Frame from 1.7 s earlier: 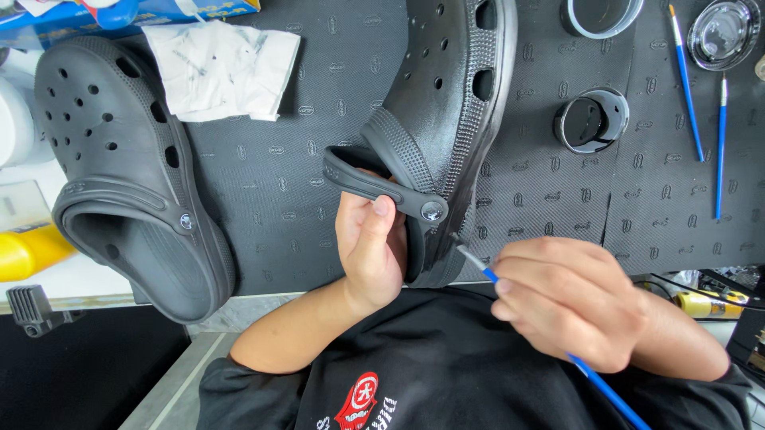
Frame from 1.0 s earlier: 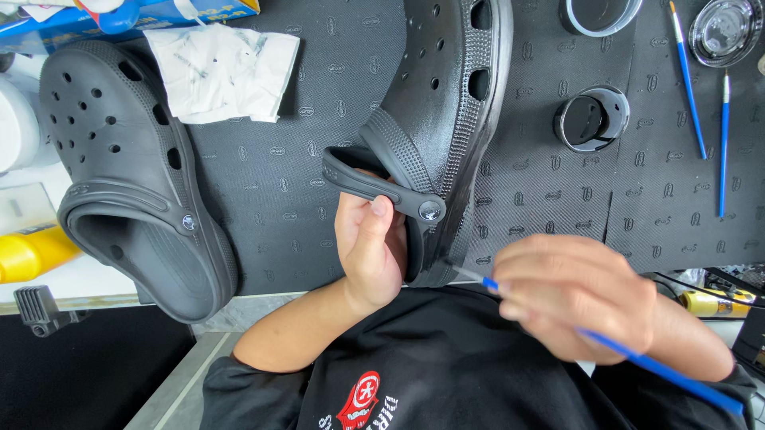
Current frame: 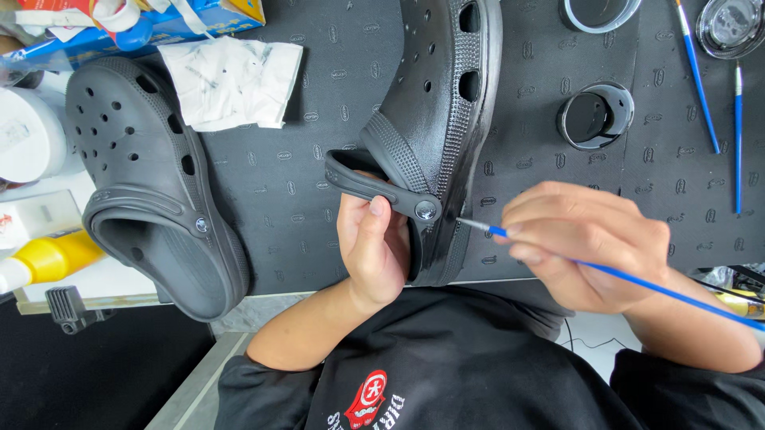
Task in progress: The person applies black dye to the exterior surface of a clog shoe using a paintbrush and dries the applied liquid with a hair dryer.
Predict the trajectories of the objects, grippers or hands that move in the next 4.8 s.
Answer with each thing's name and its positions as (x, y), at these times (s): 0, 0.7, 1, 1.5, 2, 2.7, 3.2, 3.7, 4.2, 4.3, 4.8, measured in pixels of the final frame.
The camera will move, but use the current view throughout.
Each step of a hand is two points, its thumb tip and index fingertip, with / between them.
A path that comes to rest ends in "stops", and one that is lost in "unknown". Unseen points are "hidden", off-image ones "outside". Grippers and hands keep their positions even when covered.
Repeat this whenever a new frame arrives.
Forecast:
black clog shoe: (430, 129) (428, 131) (431, 133) (431, 132) (429, 131) (433, 127) (431, 127) (433, 128) (441, 132) (440, 132) (439, 146)
blue flat-tipped paintbrush: (610, 271) (643, 241) (644, 257) (670, 215) (654, 278) (648, 309) (649, 308) (607, 315) hidden hidden outside
right hand: (510, 238)/(520, 227) (542, 226)/(551, 216) (527, 241)/(538, 231) (555, 202)/(565, 202) (530, 240)/(547, 223) (526, 268)/(544, 246) (530, 264)/(551, 244) (504, 260)/(529, 239) (609, 211)/(608, 194) (671, 210)/(664, 186) (705, 187)/(719, 186)

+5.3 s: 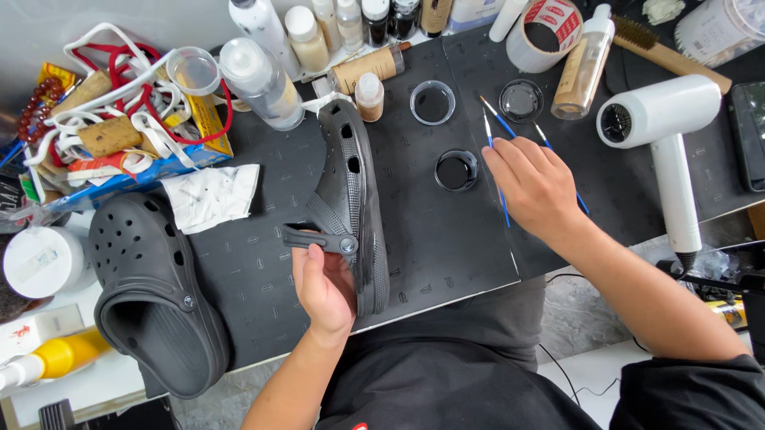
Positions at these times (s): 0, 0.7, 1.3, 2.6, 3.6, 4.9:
blue flat-tipped paintbrush: (496, 167) (518, 157) (426, 149) stops
white and gold hair dryer: (663, 119) (663, 119) (632, 117) (465, 199) (456, 209) (461, 204)
left hand: (312, 246)/(322, 227) (315, 249)/(328, 236) (305, 255)/(315, 247) (312, 248)/(325, 234) (313, 251)/(326, 248) (334, 244)/(328, 236)
right hand: (499, 168)/(489, 149) (520, 171)/(512, 145) (643, 179)/(640, 185) (476, 178)/(476, 151) (468, 188)/(474, 154) (472, 195)/(474, 155)

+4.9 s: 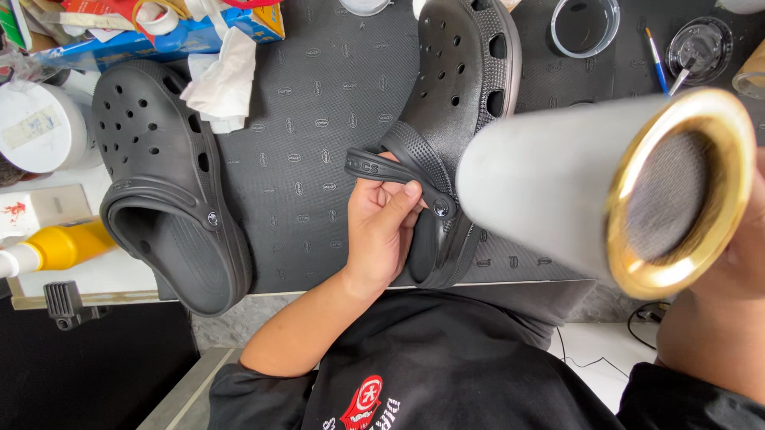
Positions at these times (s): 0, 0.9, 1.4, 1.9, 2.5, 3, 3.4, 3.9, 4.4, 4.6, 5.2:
white and gold hair dryer: (610, 185) (638, 188) (635, 218) (624, 261) (611, 294) (651, 210) (645, 225) (586, 337) (568, 318) (594, 287) (565, 252)
left hand: (414, 183)/(409, 171) (417, 190)/(418, 165) (417, 191)/(414, 168) (412, 188)/(414, 164) (422, 197)/(418, 172) (420, 196)/(414, 172) (413, 191)/(408, 167) (406, 188)/(407, 163) (404, 189)/(402, 164) (401, 189)/(403, 163) (381, 190)/(421, 152)
right hand: (647, 183)/(706, 132) (665, 192)/(716, 135) (687, 212)/(722, 158) (675, 231)/(716, 200) (645, 233)/(700, 220) (675, 206)/(731, 172) (651, 214)/(719, 188) (611, 270)/(656, 262) (601, 263)/(647, 254) (606, 251)/(658, 240) (627, 205)/(667, 185)

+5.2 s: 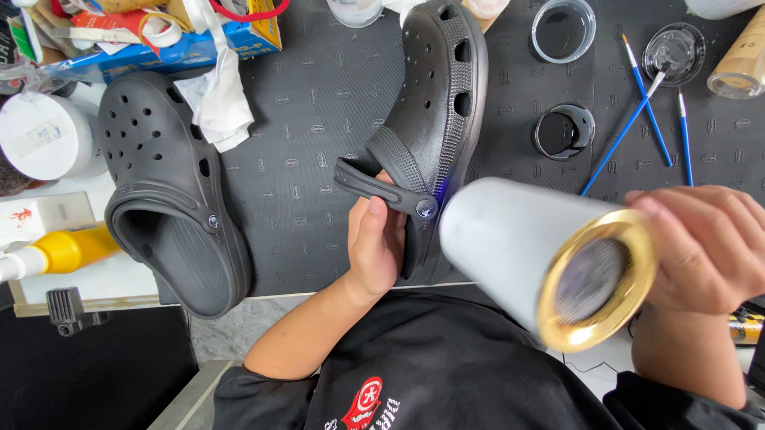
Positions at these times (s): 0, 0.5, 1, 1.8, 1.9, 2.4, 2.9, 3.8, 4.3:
black clog shoe: (432, 134) (439, 131) (436, 126) (438, 126) (437, 128) (435, 135) (434, 136) (417, 123) (408, 123)
white and gold hair dryer: (550, 257) (525, 275) (507, 273) (511, 304) (515, 308) (509, 316) (543, 273) (579, 266) (553, 280)
left hand: (371, 198)/(411, 161) (388, 198)/(421, 180) (390, 197)/(423, 197) (393, 197)/(422, 197) (394, 196)/(421, 198) (394, 197)/(423, 199) (398, 202)/(426, 188) (402, 220)/(420, 196) (414, 216)/(422, 203)
right hand: (608, 211)/(644, 192) (593, 225)/(627, 200) (590, 225)/(611, 202) (594, 236)/(606, 228) (593, 243)/(597, 242) (601, 242)/(611, 240) (599, 224)/(632, 212) (629, 215)/(671, 197) (590, 232)/(625, 221)

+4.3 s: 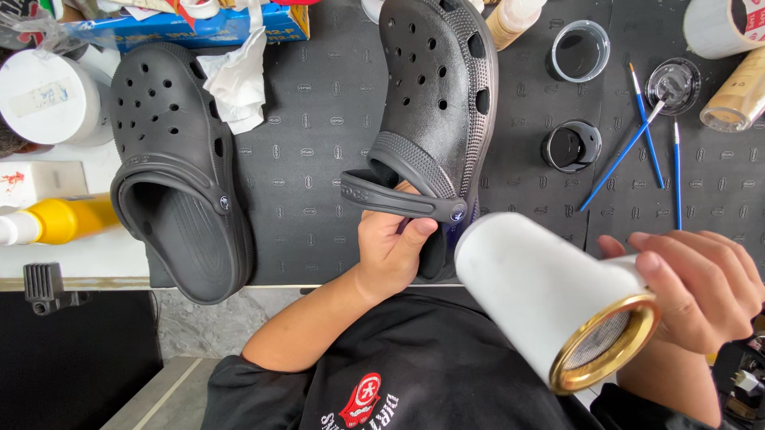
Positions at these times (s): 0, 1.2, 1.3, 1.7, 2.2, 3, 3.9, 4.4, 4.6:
black clog shoe: (435, 129) (441, 133) (435, 132) (436, 147) (439, 144) (448, 145) (442, 147) (437, 150) (435, 151)
white and gold hair dryer: (558, 296) (562, 305) (593, 275) (560, 294) (559, 270) (595, 285) (640, 164) (608, 133) (602, 144)
left hand: (433, 222)/(438, 210) (446, 236)/(447, 212) (440, 229)/(442, 209) (406, 208)/(423, 203) (401, 203)/(424, 187) (414, 207)/(435, 201) (404, 207)/(428, 196) (402, 209)/(424, 192) (401, 211)/(422, 185)
right hand: (596, 254)/(635, 245) (602, 249)/(645, 243) (613, 239)/(658, 232) (614, 241)/(644, 235) (610, 229)/(643, 218) (617, 247)/(662, 244) (662, 186)/(722, 159) (662, 175)/(716, 138) (641, 190)/(697, 150)

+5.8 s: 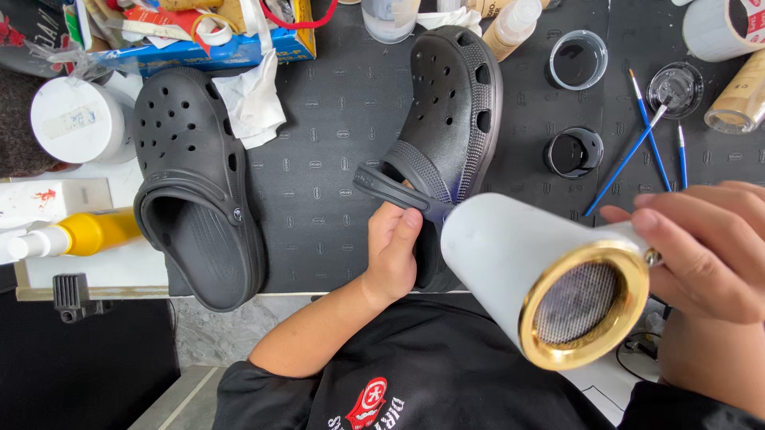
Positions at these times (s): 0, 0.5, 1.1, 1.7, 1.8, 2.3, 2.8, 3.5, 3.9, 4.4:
white and gold hair dryer: (547, 275) (561, 303) (552, 303) (564, 299) (575, 292) (571, 287) (558, 296) (535, 293) (536, 310) (545, 294)
right hand: (603, 225)/(643, 196) (608, 233)/(639, 225) (608, 246)/(637, 237) (610, 257)/(638, 247) (607, 251)/(644, 242) (601, 249)/(635, 237) (599, 254)/(628, 242) (584, 248)/(610, 237) (596, 265)/(615, 262) (596, 257)/(618, 252)

